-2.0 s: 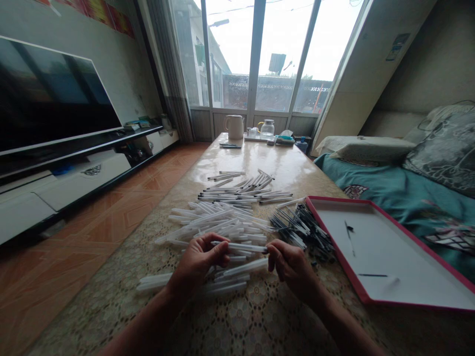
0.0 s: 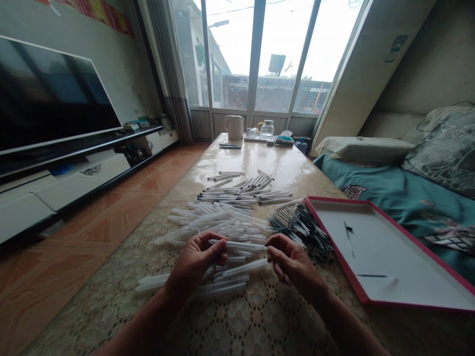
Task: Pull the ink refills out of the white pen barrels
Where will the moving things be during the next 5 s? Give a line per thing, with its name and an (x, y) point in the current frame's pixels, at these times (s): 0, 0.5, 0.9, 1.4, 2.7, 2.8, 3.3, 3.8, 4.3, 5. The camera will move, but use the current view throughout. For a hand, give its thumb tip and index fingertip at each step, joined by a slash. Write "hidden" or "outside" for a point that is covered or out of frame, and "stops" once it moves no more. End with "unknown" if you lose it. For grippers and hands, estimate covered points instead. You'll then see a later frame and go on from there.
white pen barrel: (237, 244) (219, 232) hidden hidden hidden hidden hidden hidden hidden hidden
white pen barrel: (275, 201) (275, 201) (275, 201) (275, 201) (258, 243) (255, 247) (251, 277) (284, 248) (275, 230) (242, 248)
ink refill with black tip: (267, 247) (310, 218) (311, 222) hidden hidden hidden hidden hidden hidden hidden
left hand: (229, 243)/(225, 244) (218, 235)/(213, 231) (237, 254)/(244, 248) (231, 249)/(236, 249) (234, 254)/(237, 244) (234, 254)/(238, 252) (245, 277)/(242, 277) (215, 240)/(208, 265) (237, 253)/(249, 235) (235, 246)/(234, 246)
right hand: (267, 246)/(269, 250) (314, 218)/(315, 218) (309, 222)/(312, 214) (284, 221)/(282, 217) (276, 238)/(275, 239) (276, 243)/(273, 242) (256, 281)/(263, 301) (278, 253)/(288, 263) (282, 239)/(281, 249) (272, 246)/(276, 271)

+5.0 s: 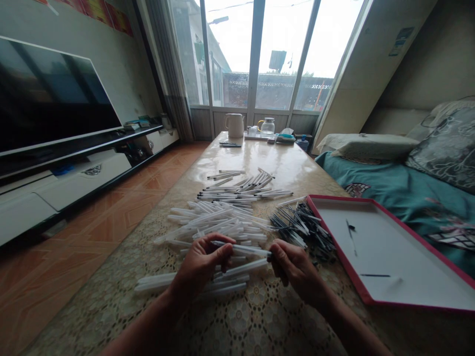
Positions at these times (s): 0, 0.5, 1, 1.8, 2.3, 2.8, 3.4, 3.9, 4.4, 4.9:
white pen barrel: (242, 248) (238, 245) (238, 245) (239, 246) (239, 246) (239, 246) (238, 246) (222, 234) hidden hidden
ink refill with black tip: hidden hidden hidden hidden hidden hidden (267, 250) (259, 238) (305, 219) hidden
left hand: (235, 246)/(234, 245) (231, 244)/(230, 243) (231, 242)/(228, 243) (231, 244)/(229, 244) (232, 243)/(230, 243) (232, 245)/(230, 244) (231, 243)/(228, 243) (217, 234)/(214, 231) (243, 261)/(251, 257) (242, 263)/(247, 262)
right hand: (272, 246)/(277, 271) (269, 249)/(269, 268) (268, 249)/(267, 267) (265, 251)/(267, 262) (265, 251)/(264, 258) (268, 249)/(267, 265) (266, 250)/(267, 256) (277, 241)/(278, 245) (302, 223)/(305, 214) (294, 222)/(291, 216)

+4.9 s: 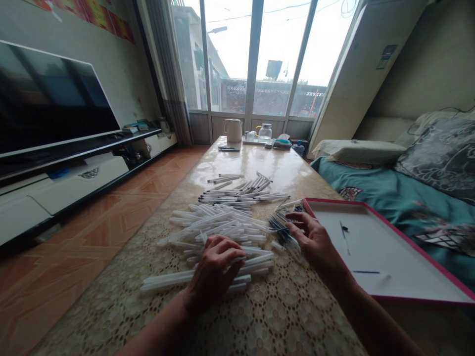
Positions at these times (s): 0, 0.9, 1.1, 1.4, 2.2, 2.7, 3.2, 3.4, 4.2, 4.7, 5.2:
white pen barrel: hidden (253, 205) (274, 206) (283, 237) (250, 265) (253, 272) (283, 235) (269, 240) (245, 252) (239, 247) (240, 246)
left hand: (244, 262)/(248, 261) (229, 249)/(234, 250) (229, 248)/(234, 249) (230, 248)/(235, 249) (247, 267)/(244, 262) (243, 268)/(234, 283) (206, 228)/(197, 251) (214, 235)/(211, 236) (240, 251)/(239, 251) (233, 245)/(229, 246) (234, 245)/(230, 245)
right hand: (291, 223)/(288, 218) (262, 209)/(259, 207) (282, 206)/(283, 203) (291, 233)/(289, 231) (260, 268)/(268, 283) (257, 277)/(267, 285) (287, 243)/(293, 256) (271, 247)/(277, 259) (266, 252)/(262, 265) (265, 255)/(265, 256) (266, 251)/(265, 254)

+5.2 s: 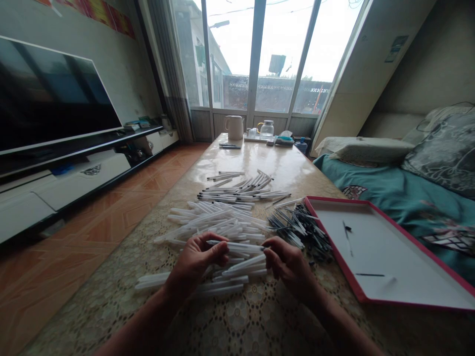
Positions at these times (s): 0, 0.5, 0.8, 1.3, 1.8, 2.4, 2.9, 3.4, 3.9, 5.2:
white pen barrel: (237, 245) (237, 247) (237, 247) (237, 246) (237, 244) (211, 228) hidden hidden hidden hidden
ink refill with black tip: hidden hidden hidden hidden (266, 247) (306, 217) hidden hidden hidden hidden
left hand: (230, 244)/(227, 244) (231, 244)/(228, 244) (231, 244)/(228, 244) (231, 244)/(228, 244) (228, 243)/(226, 242) (210, 232)/(206, 226) (233, 248)/(242, 238) (223, 240)/(227, 238) (220, 239)/(225, 237) (228, 248)/(235, 241)
right hand: (264, 251)/(263, 254) (265, 248)/(265, 261) (266, 249)/(265, 264) (262, 251)/(261, 252) (265, 248)/(267, 248) (311, 218)/(315, 214) (302, 225)/(299, 219) (269, 226)/(265, 227) (242, 211)/(242, 205) (266, 231)/(263, 237)

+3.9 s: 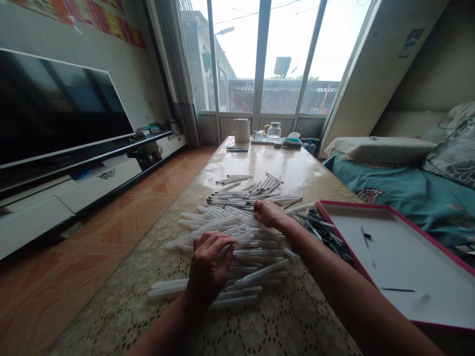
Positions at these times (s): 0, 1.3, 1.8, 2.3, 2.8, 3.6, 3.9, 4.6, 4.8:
white pen barrel: hidden (272, 222) (307, 244) (282, 238) (265, 276) (280, 243) (258, 259) (249, 253) (248, 251)
left hand: (232, 246)/(238, 244) (241, 256)/(248, 249) (236, 251)/(240, 240) (238, 252)/(244, 244) (256, 274)/(259, 271) (229, 240)/(231, 226) (249, 260)/(248, 240) (243, 251)/(239, 248) (241, 249)/(237, 248)
right hand: (252, 215)/(252, 209) (279, 238)/(276, 244) (315, 241)/(318, 243) (284, 247)/(286, 258) (273, 280)/(286, 305) (283, 249)/(288, 262) (268, 269)/(274, 283) (277, 254)/(282, 276) (275, 257)/(279, 270)

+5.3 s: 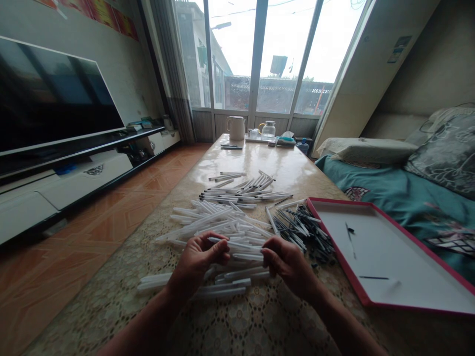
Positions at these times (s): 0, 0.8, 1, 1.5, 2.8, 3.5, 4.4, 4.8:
white pen barrel: (237, 245) (239, 245) (239, 245) (239, 245) (219, 228) hidden hidden hidden
white pen barrel: (272, 222) (272, 222) (272, 222) (272, 222) (272, 222) (272, 224) (296, 226) (261, 246)
left hand: (231, 243)/(227, 242) (231, 243)/(228, 243) (232, 243)/(228, 243) (230, 244)/(228, 243) (216, 233)/(218, 223) (219, 238)/(224, 235) (221, 240)/(226, 237) (236, 257)/(241, 234)
right hand: (261, 249)/(265, 259) (263, 248)/(263, 251) (265, 245)/(265, 260) (261, 247)/(263, 254) (304, 222)/(303, 216) (287, 235)/(286, 236) (294, 231)/(294, 229) (263, 253)/(260, 257)

